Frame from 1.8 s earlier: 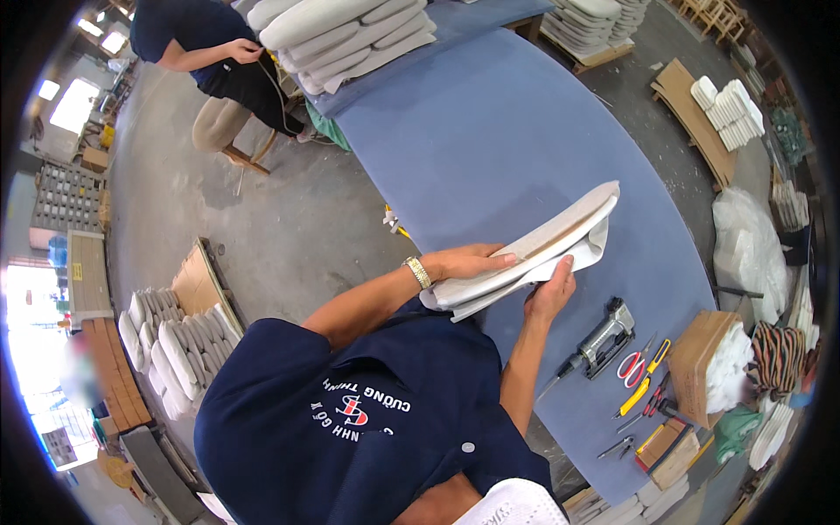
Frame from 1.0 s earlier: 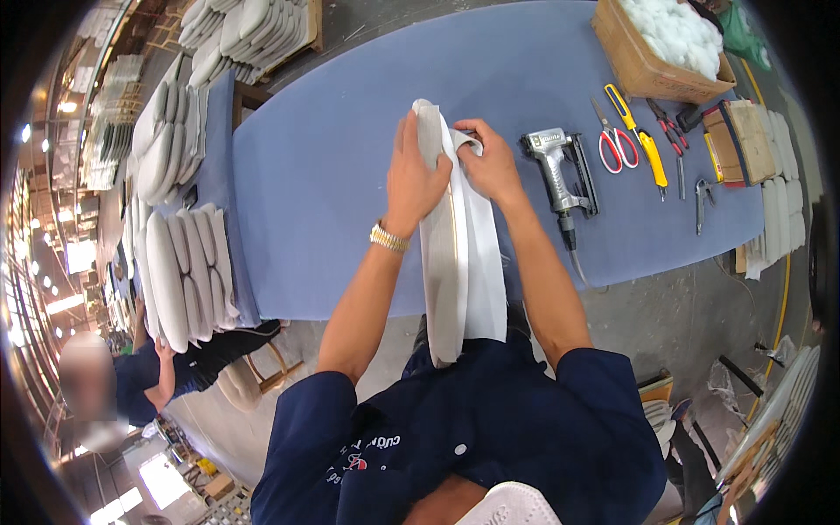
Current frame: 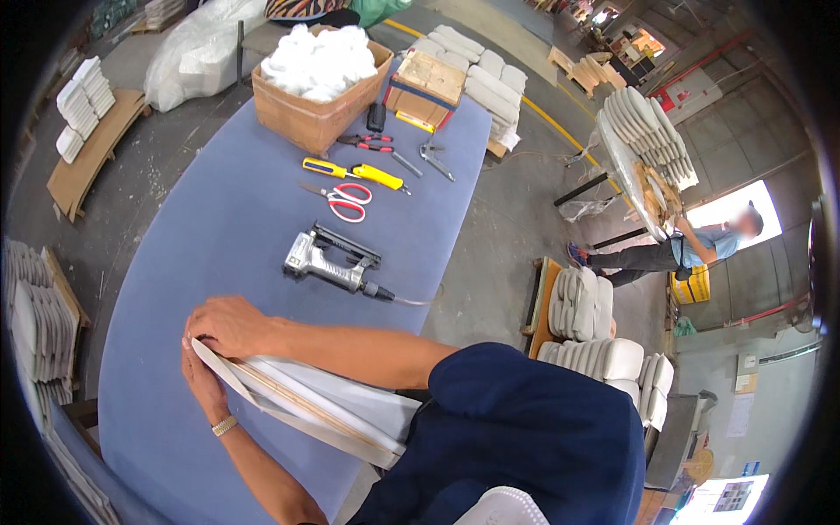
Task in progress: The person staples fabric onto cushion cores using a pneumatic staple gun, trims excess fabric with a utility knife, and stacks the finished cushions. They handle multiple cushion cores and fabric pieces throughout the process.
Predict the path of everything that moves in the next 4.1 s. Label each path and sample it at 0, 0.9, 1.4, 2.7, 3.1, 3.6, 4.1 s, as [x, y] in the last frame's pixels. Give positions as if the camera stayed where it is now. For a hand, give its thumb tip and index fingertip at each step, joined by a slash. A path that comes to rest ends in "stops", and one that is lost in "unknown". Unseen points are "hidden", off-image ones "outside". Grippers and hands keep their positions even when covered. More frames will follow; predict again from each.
grey fabric-covered cushion: [308, 400] [284, 413] [292, 395] [280, 418] [272, 418] [272, 398] [265, 406]
left hand: [180, 341]/[193, 325] [170, 335]/[178, 324] [225, 356]/[179, 342] [219, 380]/[217, 364] [219, 391]/[226, 369] [200, 332]/[220, 321] [198, 341]/[210, 330]
right hand: [202, 348]/[197, 346] [181, 348]/[190, 347] [188, 338]/[188, 338] [205, 342]/[213, 349] [207, 345]/[215, 351] [196, 334]/[209, 339] [202, 340]/[213, 346]

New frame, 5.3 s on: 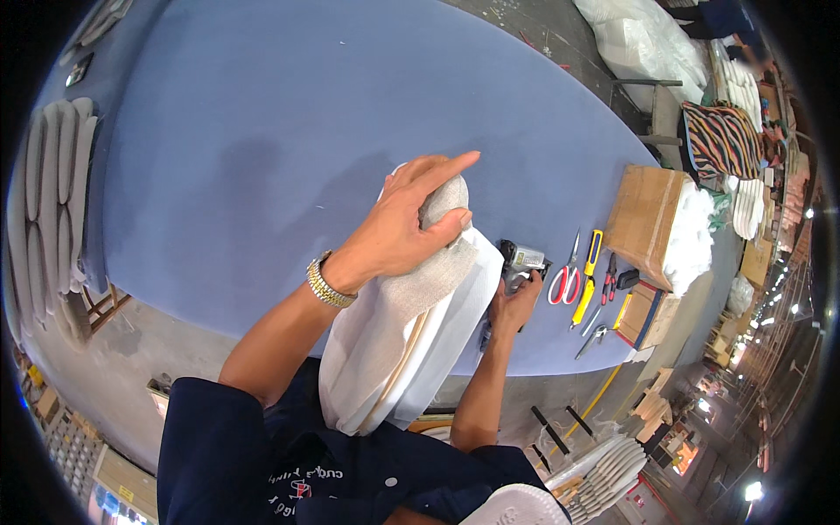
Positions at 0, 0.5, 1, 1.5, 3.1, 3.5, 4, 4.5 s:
grey fabric-covered cushion: [404, 304] [408, 298] [400, 293] [403, 279] [518, 382] [531, 332] [530, 359] [390, 342]
silver pneumatic staple gun: [518, 269] [564, 272] [527, 261] [532, 260] [474, 309] [466, 319] stops
left hand: [459, 220]/[473, 159] [454, 228]/[476, 162] [445, 232]/[477, 162] [492, 171]/[495, 191] [729, 278]/[580, 292] [551, 391]/[582, 313] [530, 401]/[544, 368] [362, 467]/[360, 469]
right hand: [501, 282]/[532, 271] [534, 285]/[555, 228] [512, 277]/[505, 208] [519, 278]/[504, 193] [485, 263]/[502, 232] [731, 224]/[630, 158] [718, 215]/[577, 195] [526, 151]/[461, 172]

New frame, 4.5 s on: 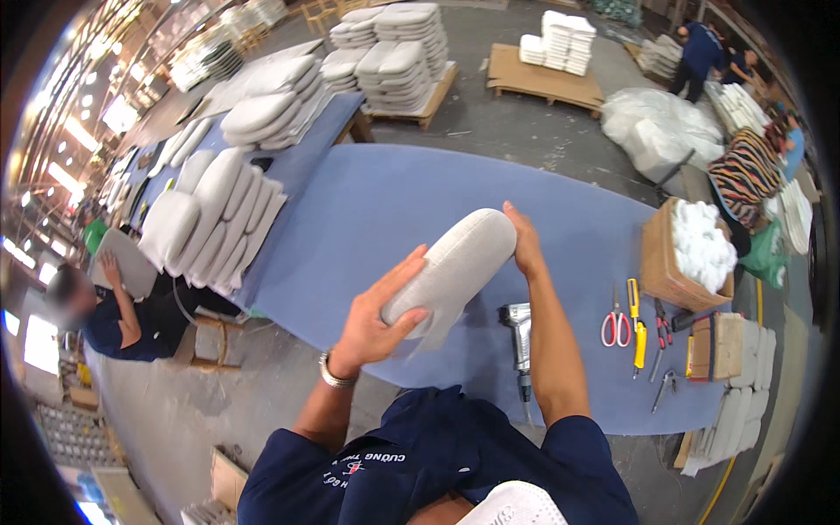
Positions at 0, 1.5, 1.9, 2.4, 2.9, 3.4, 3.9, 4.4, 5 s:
grey fabric-covered cushion: [450, 273] [446, 276] [435, 309] [372, 307] [374, 313] [364, 271] [355, 256] [380, 282] [412, 368]
left hand: [420, 306]/[420, 255] [400, 339]/[387, 320] [432, 268]/[411, 232] [297, 262]/[320, 250] [425, 278]/[400, 289] [351, 193]/[364, 174] [350, 284]/[344, 233] [335, 294]/[317, 226] [340, 383]/[369, 333]
right hand: [510, 197]/[491, 224] [487, 152]/[481, 179] [457, 231]/[457, 224] [423, 329]/[428, 298] [428, 355]/[432, 319] [391, 262]/[402, 274] [364, 272]/[374, 275] [413, 317]/[410, 311] [492, 370]/[491, 357]

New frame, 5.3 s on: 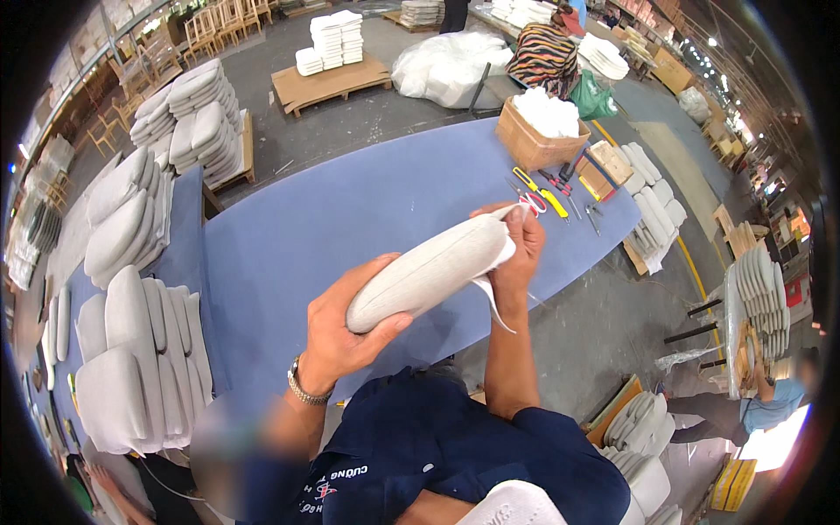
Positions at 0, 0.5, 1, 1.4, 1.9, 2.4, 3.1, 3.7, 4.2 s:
grey fabric-covered cushion: [433, 272] [406, 273] [418, 287] [436, 297] [436, 282] [411, 259] [373, 219] [369, 211] [437, 243]
left hand: [414, 320]/[389, 259] [411, 305]/[378, 266] [450, 341]/[421, 290] [474, 364]/[457, 310] [477, 338]/[462, 287] [416, 203]/[401, 194] [365, 127]/[349, 165] [371, 159]/[354, 165] [455, 285]/[442, 232]
right hand: [513, 209]/[483, 217] [408, 242]/[399, 245] [495, 296]/[478, 298] [493, 310]/[487, 315] [486, 280]/[482, 306] [415, 168]/[439, 208] [373, 133]/[378, 139] [379, 132]/[386, 158] [469, 219]/[467, 247]

